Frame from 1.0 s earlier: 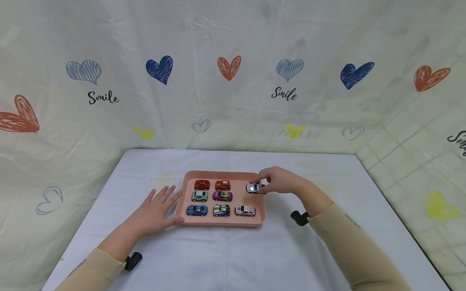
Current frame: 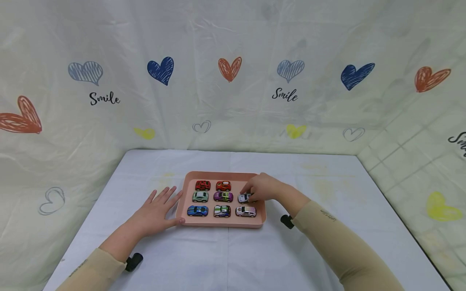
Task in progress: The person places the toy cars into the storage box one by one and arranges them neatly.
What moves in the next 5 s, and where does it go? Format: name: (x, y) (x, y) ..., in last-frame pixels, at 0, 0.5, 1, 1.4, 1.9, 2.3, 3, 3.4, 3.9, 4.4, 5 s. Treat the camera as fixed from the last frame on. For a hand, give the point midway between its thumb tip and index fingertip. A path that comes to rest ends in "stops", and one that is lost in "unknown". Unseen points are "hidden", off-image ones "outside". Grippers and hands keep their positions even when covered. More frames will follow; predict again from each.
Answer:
right hand: (250, 199) (249, 200) (249, 199) (248, 198) (249, 195) (256, 194) (273, 196) (285, 200) (299, 207) (314, 215) (324, 222)

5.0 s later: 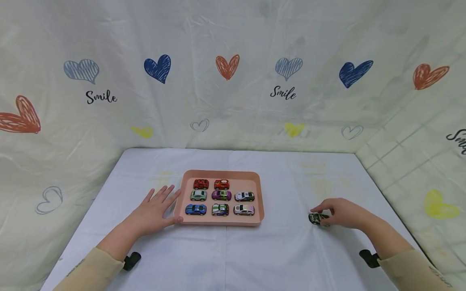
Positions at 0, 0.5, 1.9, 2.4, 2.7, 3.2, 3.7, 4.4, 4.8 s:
green camouflage toy car: (319, 218) (319, 218) (292, 199) (277, 191) (267, 188) (251, 183) (243, 183) stops
right hand: (322, 220) (322, 221) (296, 202) (281, 192) (271, 190) (254, 185) (246, 186) stops

